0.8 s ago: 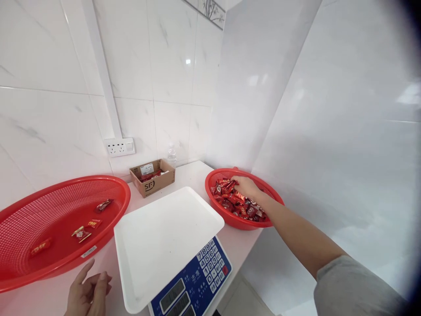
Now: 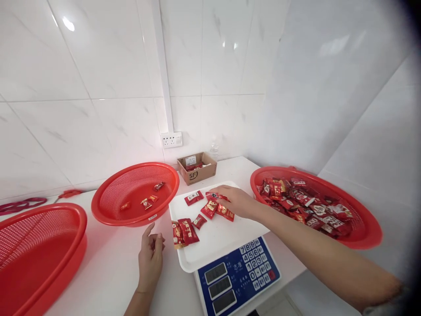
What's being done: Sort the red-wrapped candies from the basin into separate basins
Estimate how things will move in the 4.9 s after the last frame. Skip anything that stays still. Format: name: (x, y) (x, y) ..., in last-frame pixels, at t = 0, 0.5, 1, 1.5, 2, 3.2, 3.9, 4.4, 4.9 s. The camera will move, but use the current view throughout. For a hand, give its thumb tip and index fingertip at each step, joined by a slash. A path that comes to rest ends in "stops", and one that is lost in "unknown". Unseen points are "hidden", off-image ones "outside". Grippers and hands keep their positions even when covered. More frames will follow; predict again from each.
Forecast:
red plastic basin: (36, 256) (36, 256) (36, 256) (36, 256) (36, 256) (36, 256) (36, 256) (87, 248) (139, 196)
handful of red-wrapped candies: (204, 213) (202, 216) (205, 213) (211, 209) (216, 214) (208, 215) stops
large red packet with gold lettering: (226, 212) (225, 219) (227, 219) (235, 216) (230, 212) (262, 213) (256, 214) (256, 215) (262, 217)
left hand: (161, 234)/(154, 223) (168, 237)/(166, 231) (191, 218)/(196, 217) (222, 214)/(210, 195) (227, 217)/(220, 199) (177, 219)/(170, 194) unknown
right hand: (219, 199)/(208, 192) (227, 215)/(217, 204) (230, 219)/(220, 209) (233, 213)/(229, 208) (229, 213)/(219, 208) (268, 204)/(256, 201) (260, 203)/(252, 195) (260, 204)/(255, 194) (267, 206)/(256, 200)

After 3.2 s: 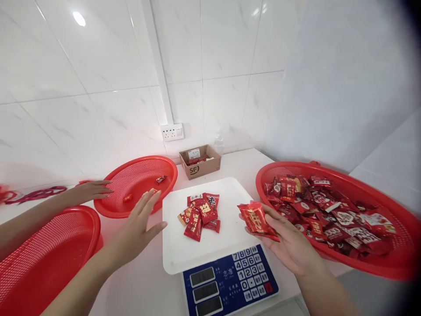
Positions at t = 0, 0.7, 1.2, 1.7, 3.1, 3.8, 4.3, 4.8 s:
red plastic basin: (43, 257) (43, 257) (73, 242) (128, 192) stops
handful of red-wrapped candies: (200, 215) (200, 215) (200, 215) (200, 215) (200, 215) (200, 215) (189, 182) (150, 198)
right hand: (265, 211)/(254, 204) (257, 208)/(251, 197) (257, 210)/(255, 195) (265, 212)/(256, 203) (271, 215)/(259, 202) (267, 215)/(256, 205) (269, 215)/(259, 203) (267, 215)/(254, 205)

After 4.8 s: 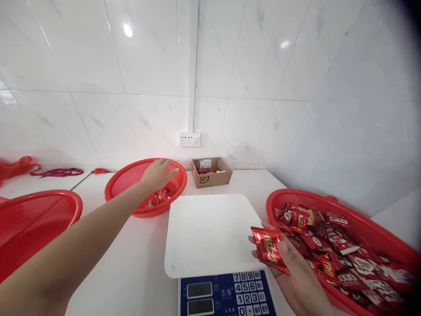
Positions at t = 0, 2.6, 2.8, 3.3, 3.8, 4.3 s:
large red packet with gold lettering: (270, 248) (199, 223) stops
dark red candy with white emblem: hidden (286, 209) (237, 212) (213, 214) stops
red candy with checkered ends: hidden hidden (259, 227) (255, 219) (230, 218) (215, 233)
small dark red candy: hidden hidden hidden (265, 227) (231, 254) (231, 254)
small orange-red candy: hidden hidden (255, 208) (260, 206) (232, 207) (238, 215)
left hand: (178, 169)/(175, 166) (161, 216)/(165, 216) stops
right hand: (279, 239)/(265, 226) (290, 209)/(291, 213) (247, 213)/(246, 213) (251, 207)/(246, 203) (233, 212)/(221, 204) (239, 216)/(226, 205)

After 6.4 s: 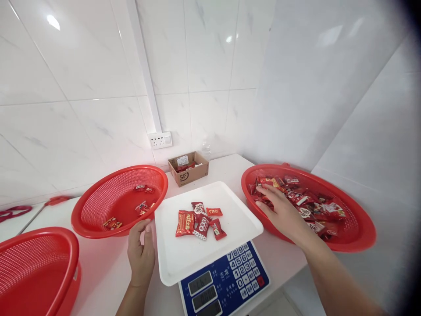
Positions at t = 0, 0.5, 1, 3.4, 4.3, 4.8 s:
left hand: (148, 227)/(150, 223) (196, 235)/(197, 220) (199, 234)/(203, 226) unknown
right hand: (259, 200)/(254, 190) (257, 209)/(252, 199) (257, 210)/(252, 200) (272, 224)/(264, 212) (263, 211)/(270, 214) (271, 194)/(279, 199)

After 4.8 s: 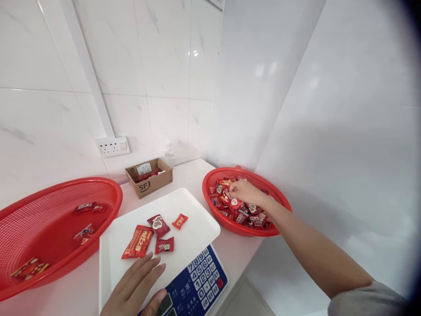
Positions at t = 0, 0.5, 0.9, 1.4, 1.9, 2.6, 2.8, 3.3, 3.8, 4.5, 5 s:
large red packet with gold lettering: (138, 241) (138, 241) (138, 241) (138, 241) (138, 241) (143, 232) (144, 230) hidden hidden (136, 238) hidden
dark red candy with white emblem: (159, 226) (159, 226) (159, 226) (159, 226) (159, 226) (162, 217) (163, 216) (164, 216) (163, 218) (161, 222) (158, 225)
small dark red candy: (164, 246) (164, 246) (164, 246) hidden hidden (154, 247) (159, 245) hidden hidden hidden (152, 256)
red candy with oval label: (235, 204) (181, 228) (175, 231) (175, 231) (175, 231) (175, 231) (175, 231) (175, 231) (175, 231) (171, 229) (169, 232)
right hand: (226, 196)/(232, 199) (173, 214)/(175, 217) (189, 213)/(185, 208) (214, 213)/(210, 207) (184, 227)/(176, 229) (222, 208)/(218, 198) (220, 210)/(217, 200) (220, 211)/(216, 202) stops

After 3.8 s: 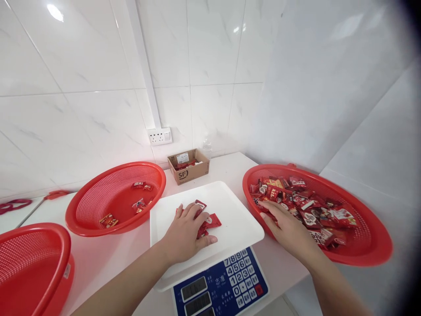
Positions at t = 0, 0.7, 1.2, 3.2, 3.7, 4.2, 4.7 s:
red plastic basin: (30, 269) (30, 269) (30, 269) outside (24, 215) (106, 184) (126, 192)
large red packet with gold lettering: hidden (177, 218) hidden (176, 230) stops
dark red candy with white emblem: (200, 206) (197, 209) (195, 211) (193, 214) stops
left hand: (217, 240)/(212, 218) (216, 240)/(210, 218) (199, 224)/(199, 210) outside outside (73, 203)/(63, 207) (99, 220)/(94, 233)

